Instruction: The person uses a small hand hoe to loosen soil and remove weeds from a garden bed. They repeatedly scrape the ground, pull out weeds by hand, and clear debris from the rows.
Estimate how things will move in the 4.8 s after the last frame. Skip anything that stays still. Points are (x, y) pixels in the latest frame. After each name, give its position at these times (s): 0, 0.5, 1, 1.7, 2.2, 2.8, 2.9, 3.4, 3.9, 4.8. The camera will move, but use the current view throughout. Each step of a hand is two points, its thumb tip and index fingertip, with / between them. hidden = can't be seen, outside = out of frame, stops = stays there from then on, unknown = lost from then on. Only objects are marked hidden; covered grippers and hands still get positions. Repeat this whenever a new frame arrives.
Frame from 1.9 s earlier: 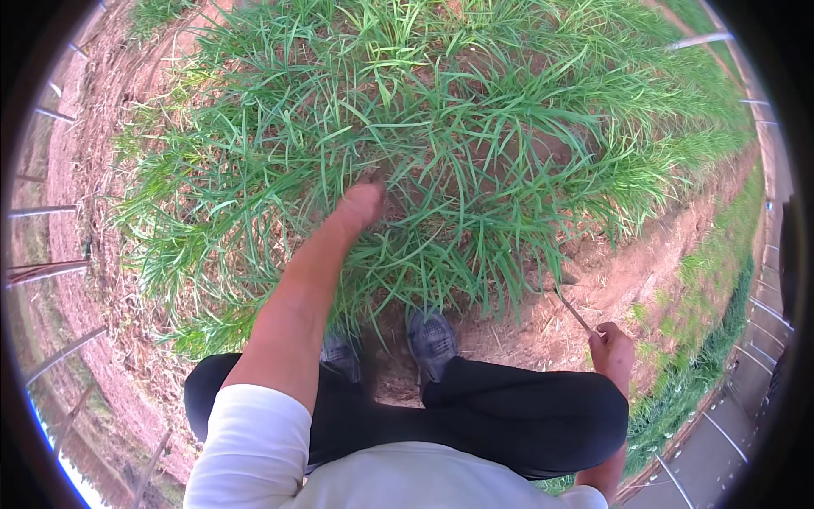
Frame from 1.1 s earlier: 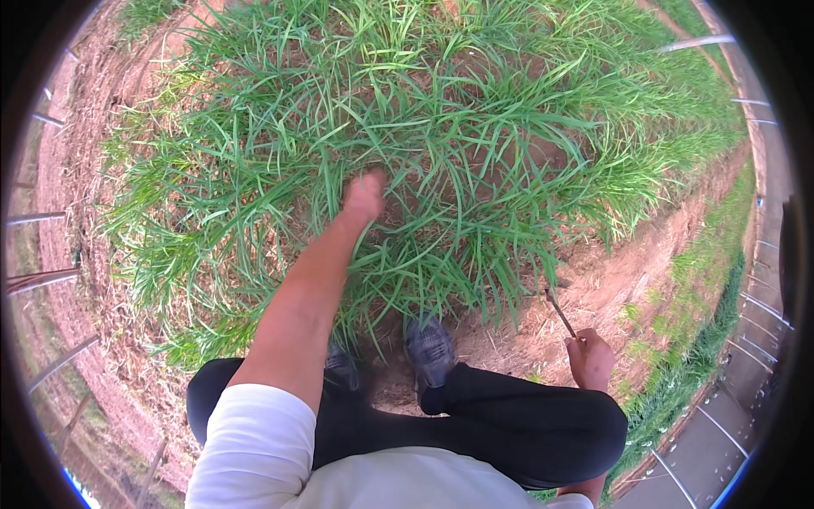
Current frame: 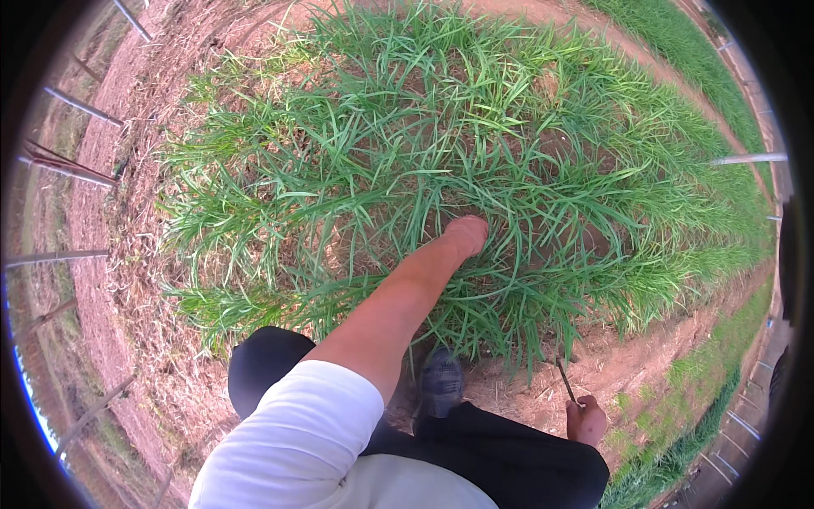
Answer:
bit of dry weed stalks: hidden (398, 221) (160, 232) hidden hidden hidden hidden hidden hidden hidden
left hand: (470, 244)/(472, 240) (378, 219)/(382, 215) (148, 242)/(144, 232) (262, 277)/(253, 270) (257, 277)/(250, 257) (280, 279)/(270, 261) (288, 277)/(280, 253) (282, 269)/(277, 256) (245, 262)/(242, 255) (286, 357)/(275, 349)
right hand: (570, 405)/(581, 404) (573, 386)/(587, 380) (574, 388)/(585, 383) (577, 388)/(586, 385) (578, 395)/(587, 391) (580, 397)/(589, 394) (578, 398)/(585, 396) (576, 399)/(586, 396) (577, 398)/(587, 393) (580, 394)/(584, 390)

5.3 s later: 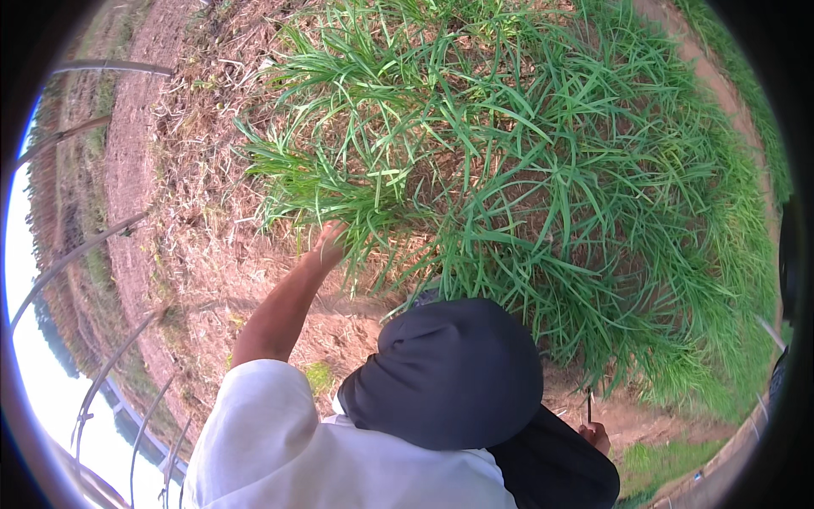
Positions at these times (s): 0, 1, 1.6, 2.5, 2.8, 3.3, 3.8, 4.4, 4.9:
small hand hoe: (589, 408) (588, 407) (590, 407) (589, 402) (587, 405) (584, 405) (583, 417) (698, 365) (732, 271)
left hand: (352, 235)/(356, 228) (429, 257)/(434, 248) (328, 204)/(328, 202) (289, 213)/(291, 209) (209, 230)/(208, 214) (300, 97)/(293, 95) (244, 80)/(242, 79) (636, 264)/(651, 266) (710, 220)/(693, 214)
right hand: (583, 427)/(586, 428) (582, 428)/(586, 427) (589, 426)/(588, 427) (583, 424)/(585, 425) (577, 427)/(583, 424) (576, 429)/(582, 425) (578, 441)/(581, 437) (677, 405)/(679, 400) (709, 330)/(699, 321)

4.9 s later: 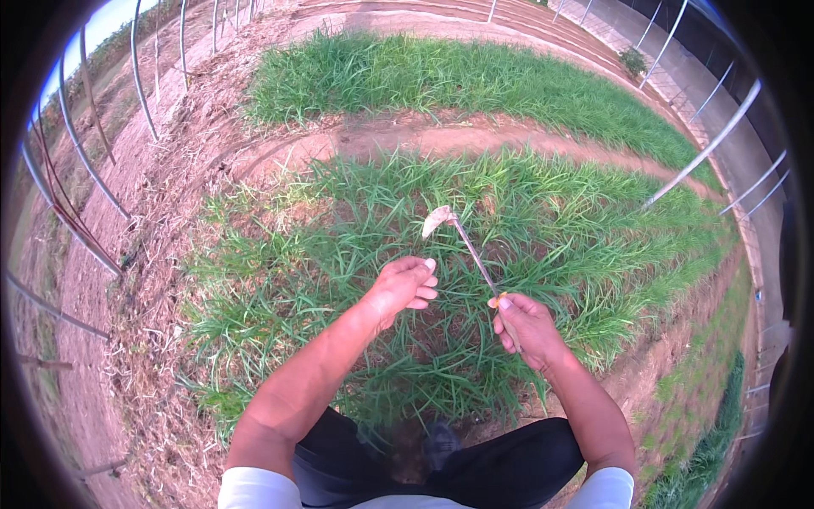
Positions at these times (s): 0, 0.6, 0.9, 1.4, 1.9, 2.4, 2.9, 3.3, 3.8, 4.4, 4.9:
small hand hoe: (478, 262) (443, 278) (421, 276) (421, 268) (441, 242) (432, 253) (435, 256) (434, 260) stops
left hand: (432, 262)/(432, 268) (421, 232)/(431, 243) (388, 222)/(407, 232) (407, 230)/(421, 230) (441, 259)/(449, 263) (430, 251)/(435, 254) (435, 251)/(437, 255) (433, 256)/(434, 261) (431, 259)/(431, 265) (431, 264)/(427, 272) (434, 266)/(433, 272)
right hand: (501, 303)/(492, 308) (437, 334)/(447, 332) (425, 333)/(433, 326) (423, 319)/(430, 313) (454, 282)/(446, 281) (447, 290)/(442, 299) (450, 287)/(443, 299) (447, 296)/(444, 304) (442, 290)/(437, 302) (435, 299)/(431, 306) (434, 299)/(438, 312)

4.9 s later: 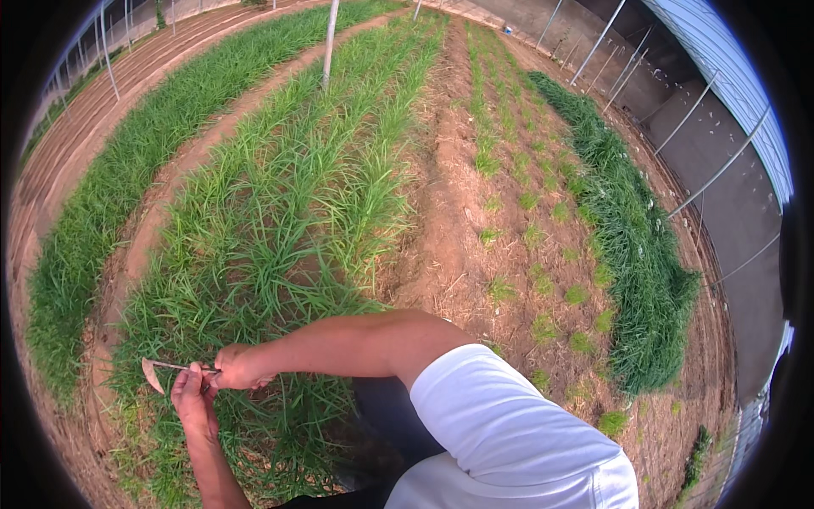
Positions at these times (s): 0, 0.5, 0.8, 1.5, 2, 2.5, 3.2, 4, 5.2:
small hand hoe: (187, 369) (184, 372) (182, 370) (183, 374) (188, 376) (185, 373) (182, 374) (185, 350) (188, 350)
left hand: (191, 364)/(198, 367) (185, 367)/(190, 366) (184, 366)/(189, 366) (180, 369)/(185, 367) (185, 371)/(190, 371) (183, 370)/(188, 372) (176, 367)/(187, 367) (200, 381)/(196, 375) (193, 386)/(194, 384)
right hand: (215, 383)/(232, 383) (208, 372)/(221, 386) (208, 374)/(225, 382) (209, 383)/(212, 386) (220, 392)/(223, 384) (210, 388)/(219, 382) (206, 375)/(214, 384) (200, 356)/(211, 364) (203, 359)/(213, 365)

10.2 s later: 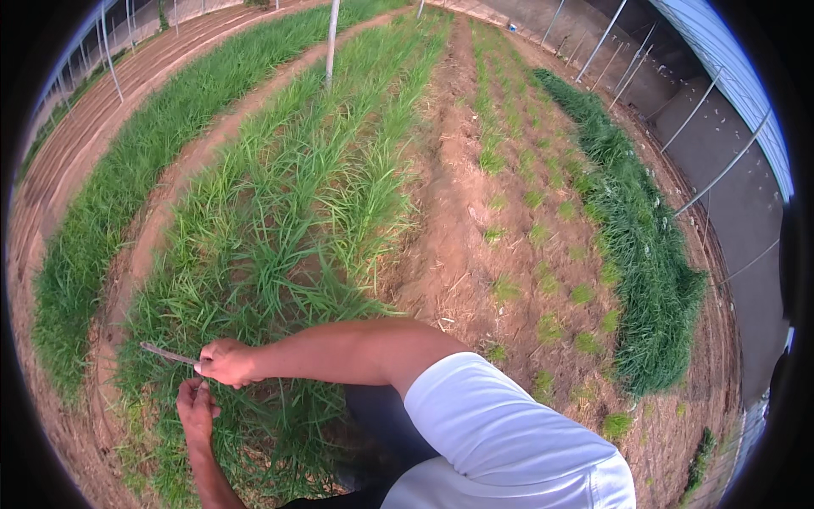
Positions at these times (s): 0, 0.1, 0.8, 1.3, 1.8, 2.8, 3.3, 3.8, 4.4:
small hand hoe: (182, 359) (183, 359) (183, 357) (183, 357) (183, 357) (184, 358) (189, 320) (212, 278) (216, 288)
left hand: (203, 383)/(203, 384) (204, 383)/(204, 384) (208, 385)/(206, 383) (209, 387)/(207, 385) (211, 387)/(210, 385) (217, 391)/(217, 391) (236, 390)/(231, 389) (246, 387)/(239, 382) (223, 369)/(218, 373)
right hand: (197, 365)/(208, 372) (199, 365)/(209, 371) (200, 364)/(210, 369) (199, 363)/(209, 369) (199, 363)/(208, 368) (199, 364)/(211, 370) (212, 329)/(218, 334) (235, 287)/(237, 294) (239, 296)/(244, 301)

